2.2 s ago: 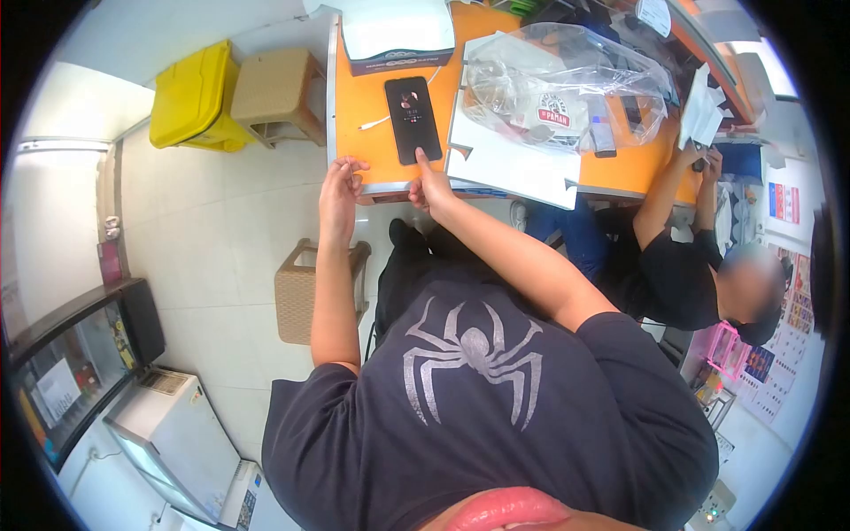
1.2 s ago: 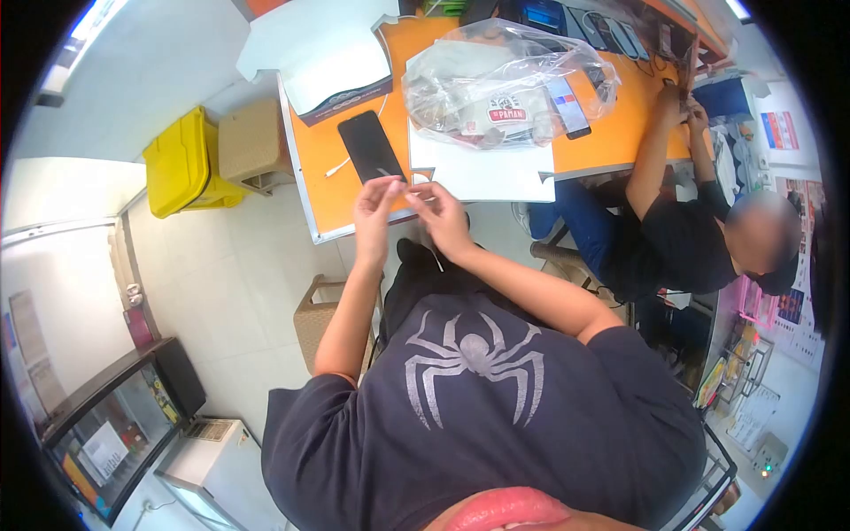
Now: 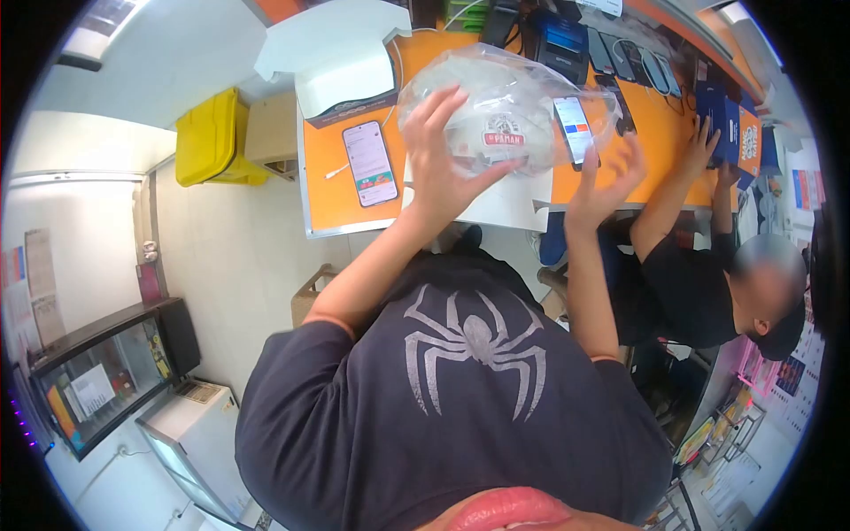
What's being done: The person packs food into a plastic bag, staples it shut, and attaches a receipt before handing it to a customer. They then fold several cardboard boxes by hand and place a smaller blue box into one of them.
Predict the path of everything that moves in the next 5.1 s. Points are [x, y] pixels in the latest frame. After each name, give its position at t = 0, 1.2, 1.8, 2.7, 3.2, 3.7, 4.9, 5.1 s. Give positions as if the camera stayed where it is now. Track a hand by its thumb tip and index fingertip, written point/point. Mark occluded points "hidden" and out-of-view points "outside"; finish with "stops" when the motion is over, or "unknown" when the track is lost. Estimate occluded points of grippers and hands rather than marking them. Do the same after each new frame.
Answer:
clear plastic bag with boxed food: [494, 117] [489, 121] [496, 120] [483, 115] [482, 117] [475, 116] [483, 131] [477, 140]
left hand: [501, 145]/[467, 105] [562, 31]/[555, 43] [494, 109]/[492, 70] [480, 105]/[476, 96] [494, 118]/[489, 104] [497, 139]/[475, 99] [506, 119]/[491, 108] [501, 117]/[493, 110]
right hand: [581, 146]/[622, 138] [524, 44]/outside [523, 72]/[514, 36] [508, 103]/[503, 95] [487, 112]/[494, 87] [489, 91]/[481, 91] [532, 153]/[546, 122] [562, 152]/[578, 138]

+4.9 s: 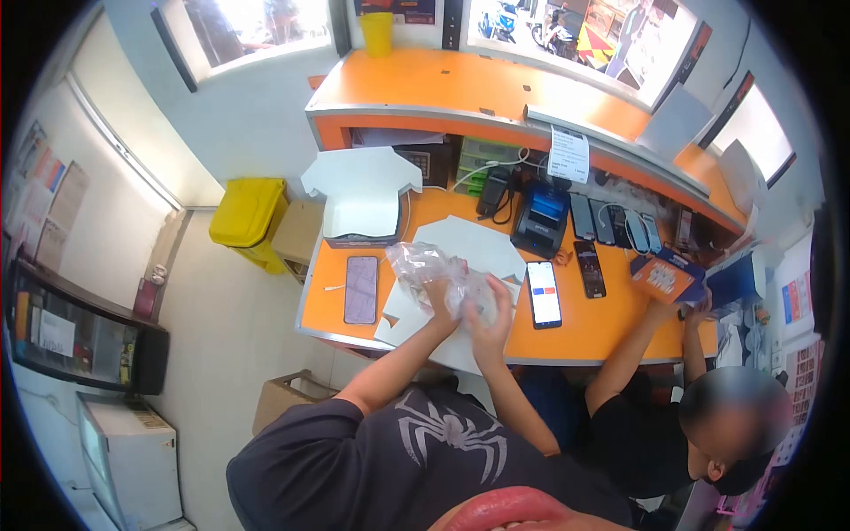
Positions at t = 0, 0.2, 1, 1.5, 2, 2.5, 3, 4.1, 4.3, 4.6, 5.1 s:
clear plastic bag with boxed food: [454, 285] [455, 293] [459, 275] [453, 291] [452, 306] [427, 315] [427, 301] [442, 271] [446, 269] [461, 272] [465, 295]
left hand: [471, 277]/[463, 267] [470, 276]/[466, 269] [461, 280]/[460, 271] [456, 278]/[460, 264] [462, 264]/[455, 261] [453, 273]/[460, 261] [425, 285]/[407, 298] [448, 220]/[457, 227] [448, 214]/[460, 226] [464, 213]/[476, 224] [471, 249]/[468, 233]
right hand: [472, 305]/[489, 281] [510, 309]/[528, 298] [459, 295]/[472, 279] [660, 244]/[666, 247] [519, 271]/[510, 269] [478, 276]/[457, 270] [495, 297]/[459, 291] [460, 345]/[468, 336] [459, 345]/[465, 344] [474, 349]/[479, 348] [517, 355]/[520, 356]

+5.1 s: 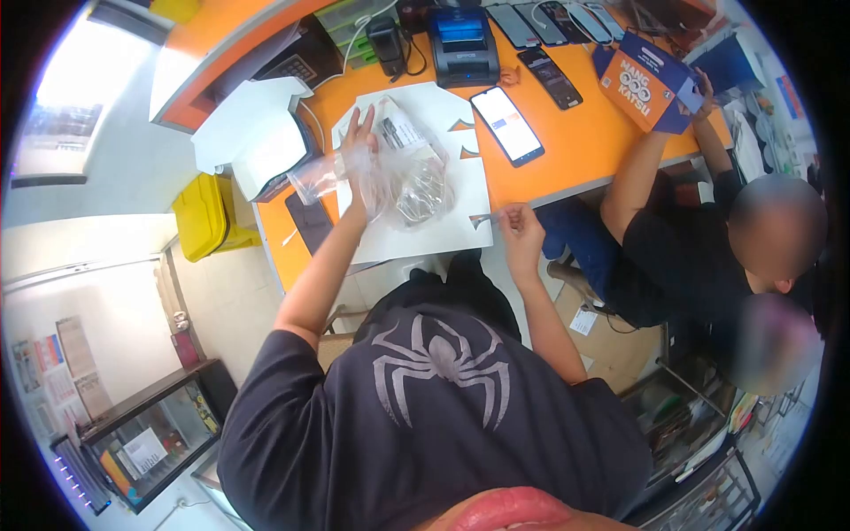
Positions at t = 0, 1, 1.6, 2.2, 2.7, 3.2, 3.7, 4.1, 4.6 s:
clear plastic bag with boxed food: [401, 175] [401, 177] [393, 171] [385, 171] [371, 187] [371, 192] [368, 195] [367, 190] [367, 179]
left hand: [374, 124]/[367, 107] [385, 149]/[380, 145] [373, 144]/[369, 138] [368, 139]/[366, 140] [355, 157]/[364, 149] [358, 162]/[363, 153] [361, 163]/[363, 158] [360, 164]/[362, 162] [364, 145]/[365, 150]
right hand: [503, 212]/[507, 211] [397, 139]/[392, 134] [398, 142]/[398, 134] [359, 171]/[359, 162] [367, 161]/[367, 163] [365, 162]/[363, 165] [368, 161]/[369, 154] [377, 152]/[379, 150] [352, 189]/[353, 184]

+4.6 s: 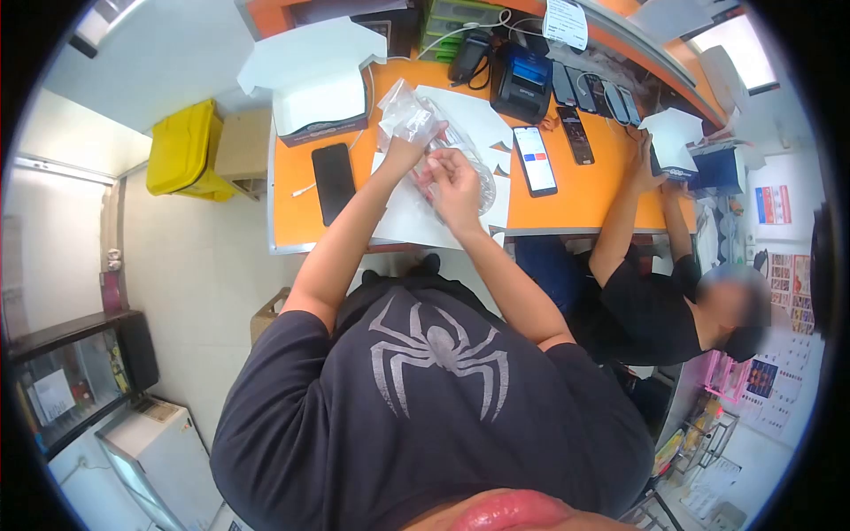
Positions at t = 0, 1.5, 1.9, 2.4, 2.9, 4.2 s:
clear plastic bag with boxed food: [441, 157] [440, 165] [432, 165] [514, 25] outside hidden
left hand: [448, 127]/[438, 132] [446, 106]/[459, 88] [450, 89]/[466, 74] [461, 81]/[502, 86] outside [301, 206]/[302, 200]
right hand: [434, 159]/[434, 156] [465, 108]/[470, 98] [457, 114]/[454, 101] unknown

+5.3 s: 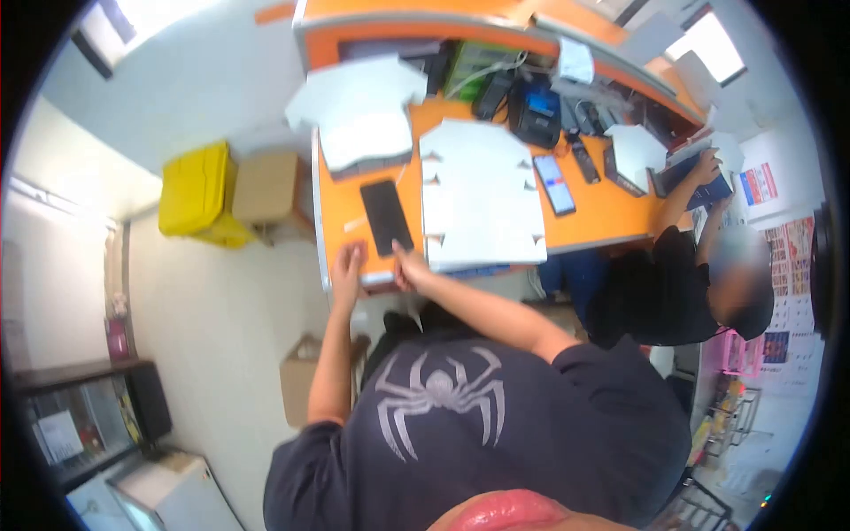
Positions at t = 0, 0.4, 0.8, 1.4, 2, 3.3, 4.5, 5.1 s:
open cardboard food box, white inside: [361, 114] [361, 114] [361, 114] [361, 114] [359, 121] [512, 151] [514, 159] [514, 159]
stack of flat white box blanks: [481, 192] [481, 192] [479, 193] [464, 233] stops
left hand: [357, 249]/[361, 244] [380, 256]/[375, 247] [459, 269]/[464, 243] [350, 154]/[331, 154] [320, 146]/[319, 143] [335, 149]/[314, 150] [315, 138]/[310, 140] [317, 130]/[307, 130]
right hand: [393, 240]/[397, 273] [437, 249]/[437, 264] [502, 263]/[506, 237] [483, 222]/[490, 211] [411, 125]/[406, 118] [541, 173]/[534, 176] [396, 118]/[400, 109] [401, 100]/[404, 87]

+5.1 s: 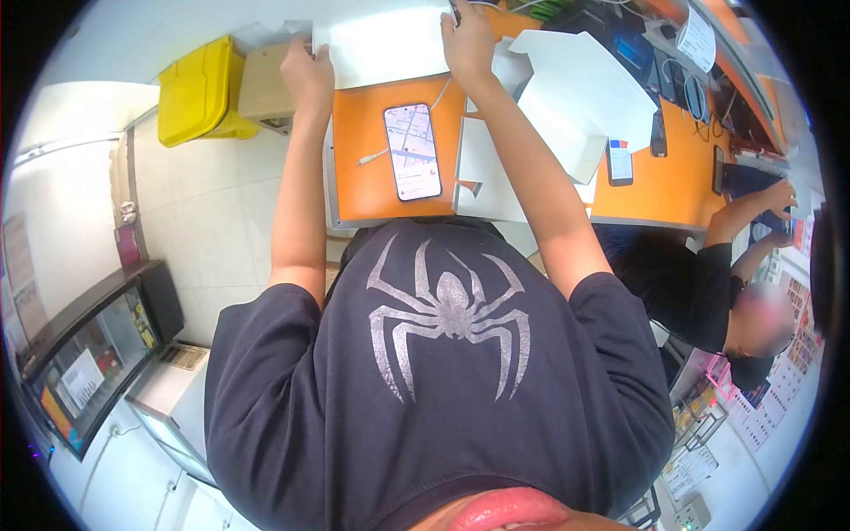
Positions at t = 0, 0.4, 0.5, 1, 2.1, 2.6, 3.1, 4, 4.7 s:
open cardboard food box, white inside: [579, 102] [579, 102] [579, 102] [579, 102] [579, 102] [606, 99] [577, 94] [554, 86] [549, 86]
open cardboard food box, white inside: [385, 35] [384, 36] [384, 34] [390, 31] [419, 20] [392, 15] stops
left hand: [327, 44]/[313, 42] [322, 46]/[316, 51] [322, 41]/[316, 48] [321, 36]/[321, 41] [321, 21]/[349, 11] [563, 83]/[559, 74] [552, 154]/[569, 75] [544, 165]/[539, 91] [528, 169]/[541, 95]
right hand: [452, 12]/outside [450, 17]/[461, 7] [450, 17]/[462, 5] [457, 8]/outside [547, 15]/[533, 0] [666, 160]/[661, 146] [648, 161]/[633, 148] [634, 139]/[624, 135] [631, 138]/[618, 135]

